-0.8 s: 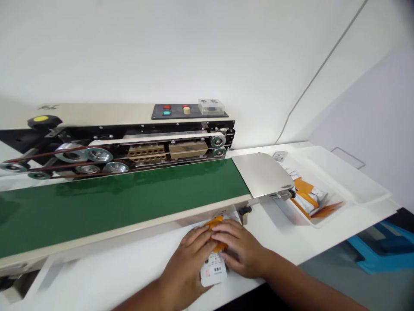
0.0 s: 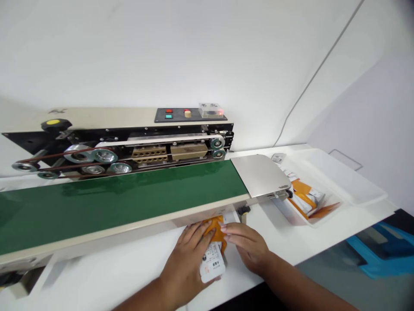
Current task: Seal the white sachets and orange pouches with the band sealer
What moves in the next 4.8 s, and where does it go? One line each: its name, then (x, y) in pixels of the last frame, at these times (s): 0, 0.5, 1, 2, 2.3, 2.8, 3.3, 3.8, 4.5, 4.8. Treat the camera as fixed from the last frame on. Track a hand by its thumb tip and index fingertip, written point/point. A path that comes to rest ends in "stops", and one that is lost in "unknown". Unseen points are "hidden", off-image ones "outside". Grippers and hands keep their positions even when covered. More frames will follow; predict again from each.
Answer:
white printed sachet: hidden hidden (219, 256) (248, 147) (237, 151) (225, 155) (208, 161) stops
orange pouch: (215, 231) (210, 228) (210, 228) (210, 228) (210, 228) (210, 228) (210, 228) (210, 228) (205, 245) (211, 253)
left hand: (217, 278)/(218, 229) (208, 254)/(217, 254) (209, 263)/(214, 246) (205, 251)/(207, 252) (206, 253)/(209, 254) (206, 254)/(210, 258) (206, 256)/(209, 262) (207, 253)/(209, 259) (206, 252)/(209, 248) (215, 262)/(216, 246)
right hand: (236, 242)/(225, 239) (230, 255)/(224, 244) (226, 250)/(216, 247) (253, 155)/(248, 147) (243, 157)/(240, 150) (233, 162)/(227, 154) (225, 164)/(233, 146) (221, 258)/(212, 240) (218, 256)/(203, 246) (222, 261)/(206, 252)

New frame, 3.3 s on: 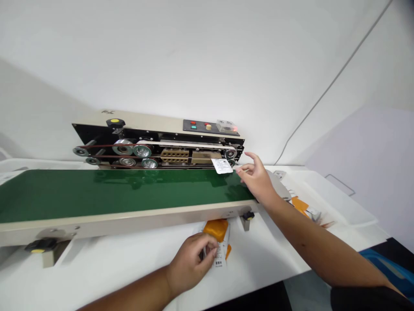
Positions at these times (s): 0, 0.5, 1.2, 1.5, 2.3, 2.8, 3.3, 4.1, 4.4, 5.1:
orange pouch: (216, 230) (216, 230) (211, 242) (217, 250) (224, 242) (226, 251) (257, 161) (230, 164) (30, 172) (30, 172)
white printed sachet: hidden hidden hidden hidden hidden hidden (221, 233) (221, 233) (221, 233) (221, 244)
left hand: (214, 249)/(216, 255) (214, 247)/(215, 253) (214, 245)/(217, 242) (221, 256)/(223, 242) (215, 249)/(223, 236) (215, 250)/(218, 250) (214, 251)/(217, 241) (215, 251)/(218, 250) (213, 248)/(215, 248) (213, 244)/(215, 247)
right hand: (237, 170)/(244, 156) (226, 256)/(218, 238) (222, 254)/(210, 243) (226, 259)/(213, 247) (230, 239)/(224, 234) (233, 245)/(235, 247) (261, 168)/(260, 164) (240, 167)/(241, 159) (233, 226)/(222, 217) (227, 238)/(219, 237)

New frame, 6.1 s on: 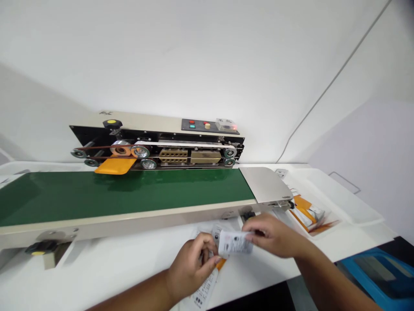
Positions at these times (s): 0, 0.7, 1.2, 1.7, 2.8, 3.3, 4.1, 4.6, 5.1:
white printed sachet: (235, 244) (240, 162) (224, 164) (224, 164) (224, 164) (224, 164) (224, 164) hidden hidden
white printed sachet: hidden (221, 240) (221, 240) hidden (216, 238) (220, 238) (220, 233) (241, 191) (243, 162)
left hand: (217, 257)/(214, 252) (216, 255)/(217, 250) (216, 255)/(218, 253) (215, 250)/(215, 253) (215, 251)/(219, 231) (206, 237)/(210, 238) (209, 238)/(209, 237) (215, 255)/(217, 244) (216, 256)/(218, 248)
right hand: (245, 235)/(243, 239) (246, 169)/(242, 162) (245, 170)/(243, 162) (216, 273)/(203, 242) (230, 236)/(223, 230) (229, 234)/(223, 222) (228, 242)/(232, 216) (243, 195)/(239, 194) (251, 168)/(248, 164)

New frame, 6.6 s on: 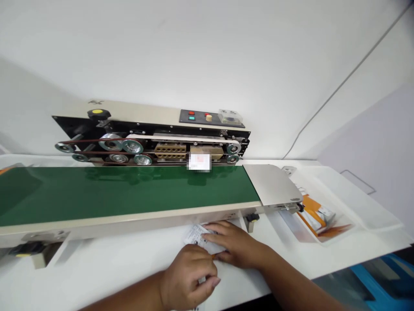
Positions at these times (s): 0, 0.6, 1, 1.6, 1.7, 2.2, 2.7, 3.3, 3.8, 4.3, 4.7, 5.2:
white printed sachet: hidden hidden (219, 244) (225, 241) (225, 242) (217, 241) (217, 241) (223, 231) (267, 153) (243, 151) (258, 157) (232, 162)
white printed sachet: hidden hidden (204, 252) (203, 239) (205, 242) (205, 245) (204, 245) (222, 253) stops
left hand: (217, 278)/(214, 288) (212, 252)/(218, 242) (212, 252)/(217, 237) (207, 241)/(211, 234) (209, 246)/(210, 233) (210, 242)/(215, 242) (209, 240)/(210, 246) (207, 241)/(205, 246) (208, 241)/(210, 244) stops
right hand: (213, 265)/(201, 237) (218, 243)/(209, 243) (226, 238)/(216, 233) (233, 228)/(227, 225) (233, 229)/(226, 226) (227, 236)/(221, 230) (225, 237)/(226, 237) (227, 229)/(225, 228) (271, 162)/(269, 152) (247, 161)/(244, 156) (261, 164)/(258, 157) (245, 163)/(243, 155)

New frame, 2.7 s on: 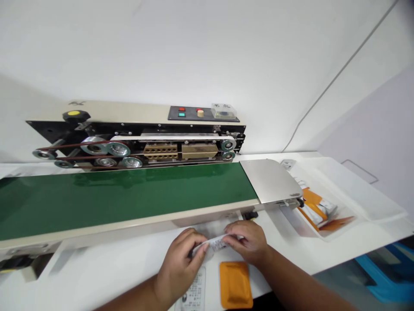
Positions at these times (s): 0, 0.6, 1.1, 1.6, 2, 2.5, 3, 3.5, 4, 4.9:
white printed sachet: (215, 243) (220, 234) (263, 149) (238, 148) (254, 154) (227, 160) (198, 162) stops
white printed sachet: (202, 248) (220, 255) (221, 254) (221, 255) (220, 257) (221, 255) (221, 261) (220, 257) (215, 249) (255, 148)
left hand: (206, 243)/(208, 248) (205, 244)/(202, 249) (206, 244)/(207, 247) (207, 245)/(209, 247) (207, 247)/(210, 249) (207, 245)/(210, 248) (207, 249)/(210, 253) (212, 256)/(217, 237) (206, 247)/(206, 247) (213, 261)/(213, 264)
right hand: (223, 239)/(224, 238) (224, 231)/(222, 230) (268, 159)/(266, 148) (243, 158)/(240, 153) (258, 160)/(255, 153) (241, 160)/(239, 152) (222, 251)/(210, 237) (215, 250)/(210, 245) (216, 245)/(216, 241) (260, 158)/(256, 145)

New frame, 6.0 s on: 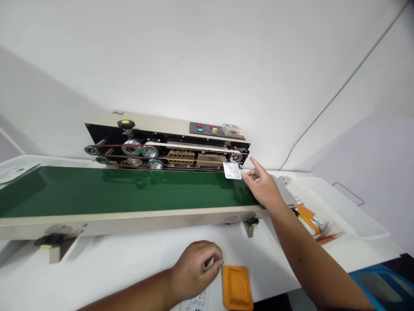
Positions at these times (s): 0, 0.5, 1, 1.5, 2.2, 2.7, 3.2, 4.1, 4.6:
white printed sachet: (195, 301) (195, 301) (195, 301) (203, 247) (208, 256) (208, 237) (217, 241) (266, 197) (239, 234)
orange pouch: (237, 288) (237, 288) (237, 288) (230, 271) (222, 260) (225, 261) (228, 253) (230, 253) (230, 256)
left hand: (218, 261)/(219, 268) (208, 242)/(208, 233) (211, 241)/(211, 247) (211, 241)/(210, 249) (213, 241)/(210, 251) (214, 243)/(212, 253) (219, 255)/(223, 238) (215, 247)/(216, 249) (218, 261)/(218, 231)
right hand: (245, 175)/(250, 160) (212, 281)/(201, 252) (206, 305)/(191, 271) (217, 290)/(203, 250) (205, 272)/(200, 242) (213, 246)/(208, 245) (233, 241)/(227, 236) (268, 195)/(262, 196) (247, 225)/(246, 229)

